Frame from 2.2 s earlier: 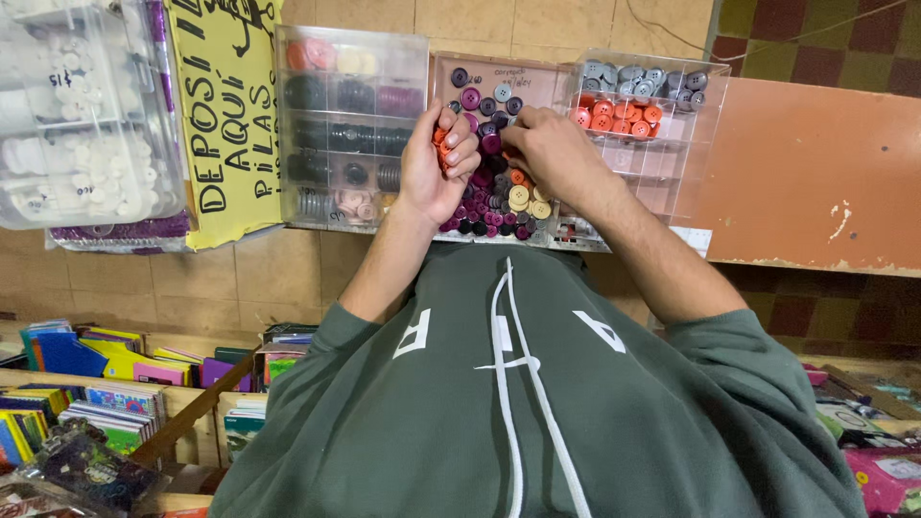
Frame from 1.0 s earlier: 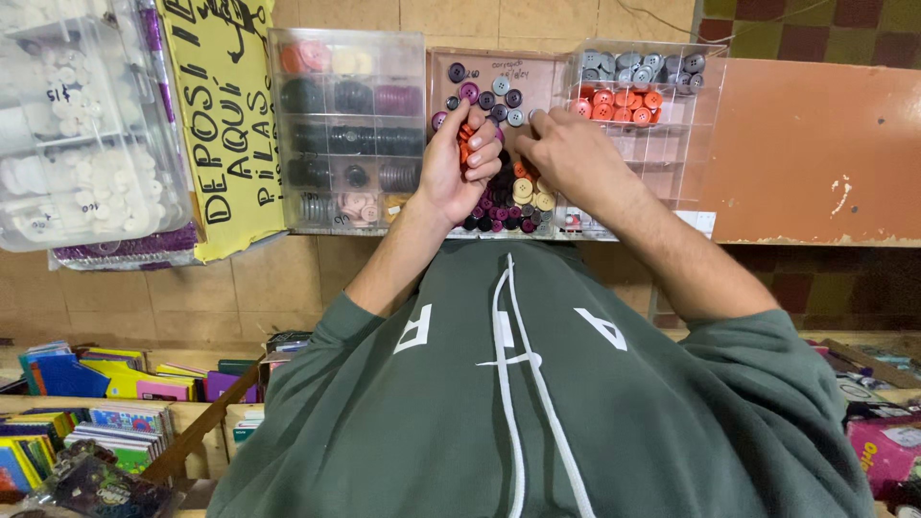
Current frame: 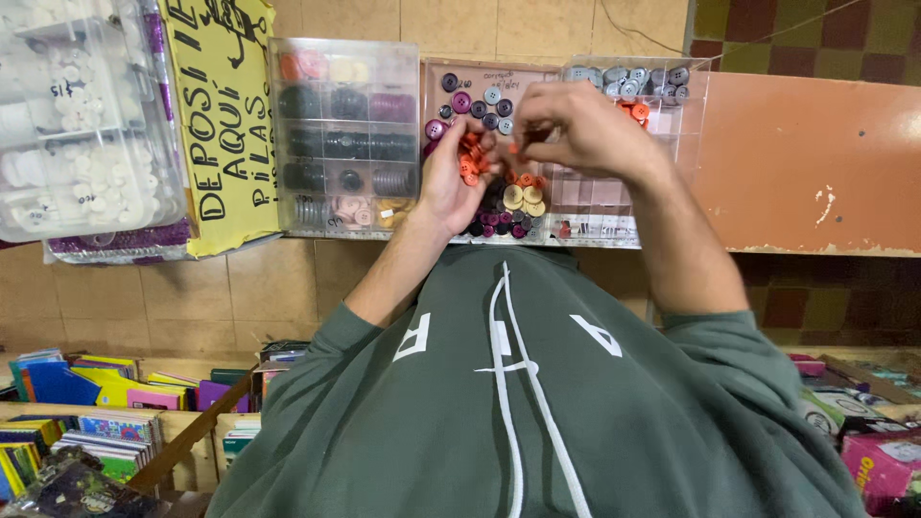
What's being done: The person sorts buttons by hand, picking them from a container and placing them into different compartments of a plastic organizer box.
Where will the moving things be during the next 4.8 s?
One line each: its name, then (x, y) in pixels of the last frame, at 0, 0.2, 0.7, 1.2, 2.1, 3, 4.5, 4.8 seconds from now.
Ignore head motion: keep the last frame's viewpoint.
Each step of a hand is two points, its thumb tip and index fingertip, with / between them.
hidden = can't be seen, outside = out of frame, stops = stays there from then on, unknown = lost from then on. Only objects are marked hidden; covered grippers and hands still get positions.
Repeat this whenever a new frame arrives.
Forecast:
handful of orange buttons: (471, 158) (487, 172) (491, 177) (474, 181) (461, 162) (452, 146) (450, 145) (484, 152)
left hand: (462, 120)/(480, 133) (483, 126)/(509, 132) (483, 137)/(501, 146) (472, 143)/(479, 163) (443, 127)/(463, 124) (463, 108)/(467, 129) (433, 108)/(455, 121) (473, 112)/(492, 126)
right hand: (523, 150)/(523, 146) (492, 162)/(495, 156) (505, 187)/(501, 173) (545, 162)/(538, 150) (505, 190)/(504, 181) (481, 185)/(494, 161) (517, 172)/(523, 155) (495, 151)/(511, 137)

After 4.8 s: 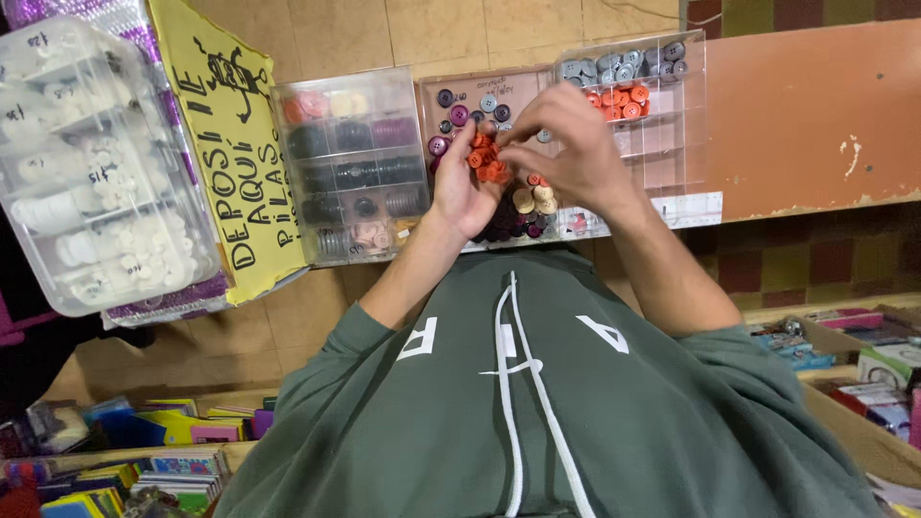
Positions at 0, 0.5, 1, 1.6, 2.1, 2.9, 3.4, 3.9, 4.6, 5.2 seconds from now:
handful of orange buttons: (486, 158) (488, 177) (489, 219) (467, 192) (471, 171) (475, 175) (458, 172) (449, 170) (456, 178) (493, 161)
left hand: (471, 121)/(490, 132) (478, 141)/(496, 148) (492, 186)/(507, 191) (463, 160)/(476, 162) (457, 138)/(473, 139) (456, 143)/(479, 132) (441, 139)/(453, 138) (440, 141)/(451, 143) (438, 146)/(454, 142) (492, 129)/(501, 140)
right hand: (496, 157)/(510, 141) (554, 187)/(523, 157) (525, 177)/(522, 179) (540, 177)/(523, 167) (515, 179)/(509, 174) (522, 175)/(518, 163) (520, 149)/(527, 135) (516, 195)/(521, 171) (523, 168)/(514, 138) (546, 212)/(552, 198)

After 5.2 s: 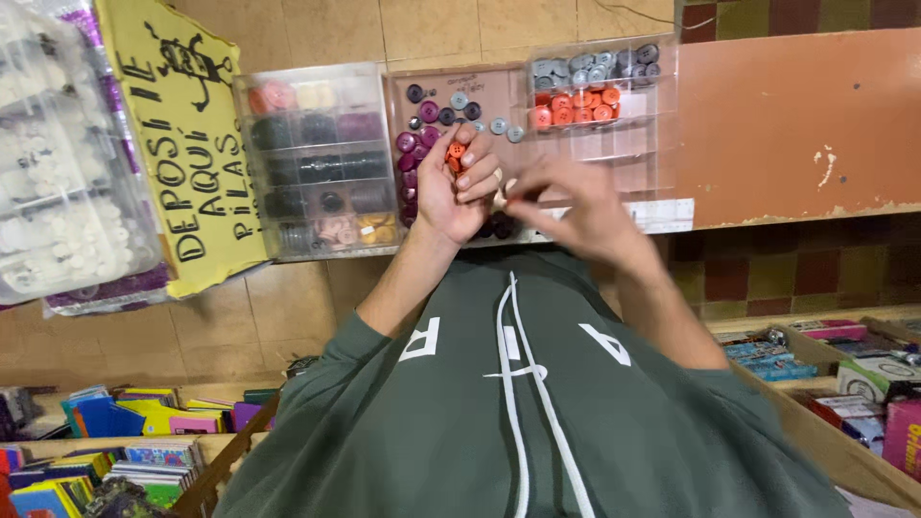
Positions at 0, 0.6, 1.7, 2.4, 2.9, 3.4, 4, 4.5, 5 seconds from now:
handful of orange buttons: (455, 157) (593, 147) (619, 131) (630, 131) (593, 140) (552, 150) (543, 136) (541, 135) (551, 140)
left hand: (455, 125)/(462, 136) (576, 118)/(593, 120) (620, 96)/(631, 107) (632, 100)/(649, 106) (573, 101)/(622, 75) (544, 116)/(580, 87) (539, 100)/(576, 71) (531, 96)/(571, 67) (543, 103)/(584, 74)
right hand: (502, 210)/(507, 196) (616, 186)/(620, 174) unknown

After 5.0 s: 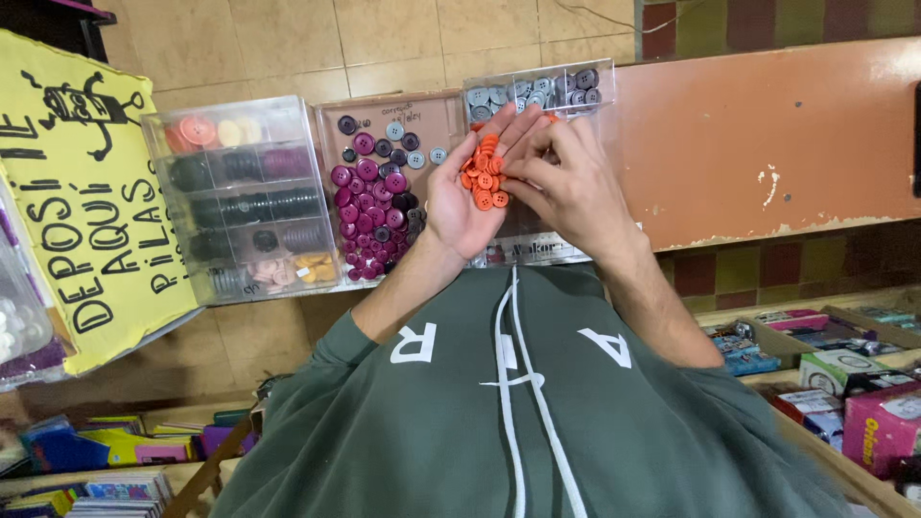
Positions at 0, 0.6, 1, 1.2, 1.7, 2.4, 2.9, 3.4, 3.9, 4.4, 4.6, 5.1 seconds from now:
handful of orange buttons: (485, 173) (485, 162) (496, 163) (501, 168) (505, 167) (500, 173) (427, 149) (424, 154) (410, 155) (410, 155) (410, 154) (455, 160)
left hand: (474, 135)/(514, 105) (474, 125)/(511, 97) (486, 123)/(524, 96) (494, 129)/(532, 101) (498, 129)/(536, 101) (491, 135)/(524, 118) (420, 122)/(433, 111) (412, 122)/(426, 116) (400, 126)/(410, 121) (400, 122)/(411, 118) (401, 122)/(413, 118) (438, 121)/(467, 104)
right hand: (502, 179)/(509, 170) (597, 113)/(602, 108) (562, 147)/(577, 126) (514, 178)/(521, 147) (522, 160)/(528, 146) (594, 133)/(597, 118) (598, 131)/(600, 109) (568, 123)/(573, 103) (499, 119)/(504, 97) (491, 86)/(501, 88) (501, 98)/(517, 104) (600, 115)/(602, 106)

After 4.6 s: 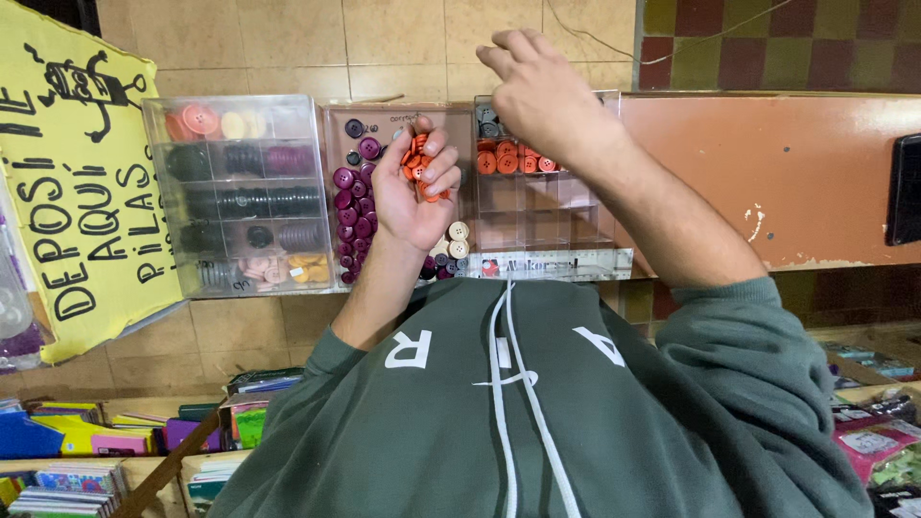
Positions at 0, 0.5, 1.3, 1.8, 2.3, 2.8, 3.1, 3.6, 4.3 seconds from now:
handful of orange buttons: (417, 163) (461, 172) (545, 173) (581, 178) (500, 192) (512, 179) (528, 168) (529, 158) (505, 156)
left hand: (411, 130)/(424, 127) (448, 132)/(478, 119) (539, 134)/(572, 120) (567, 142)/(591, 125) (479, 162)/(498, 144) (495, 139)/(530, 126) (519, 127)/(553, 117) (523, 121)/(554, 115) (493, 123)/(518, 109)
right hand: (510, 115)/(526, 122) (606, 142)/(608, 133) (560, 195)/(574, 174) (630, 169)/(627, 164) (624, 149)/(622, 136) (609, 143)/(622, 137) (534, 205)/(540, 170) (546, 183)/(541, 180) (611, 146)/(625, 135)

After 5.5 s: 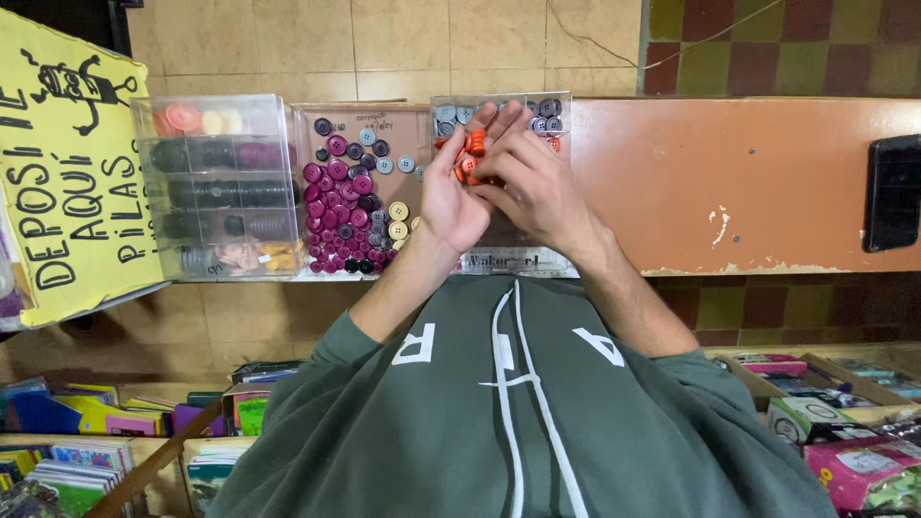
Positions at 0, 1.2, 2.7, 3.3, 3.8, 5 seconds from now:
handful of orange buttons: (469, 155) (467, 150) (479, 151) (459, 155) (469, 160) (495, 170)
left hand: (461, 128)/(493, 104) (456, 123)/(482, 104) (468, 132)/(498, 109) (447, 131)/(473, 111) (456, 132)/(491, 110) (488, 149)/(513, 129)
right hand: (472, 188)/(474, 173) (556, 154)/(564, 137) (483, 171)/(483, 164) (557, 149)/(556, 139) (541, 149)/(543, 132) (513, 167)/(515, 159)

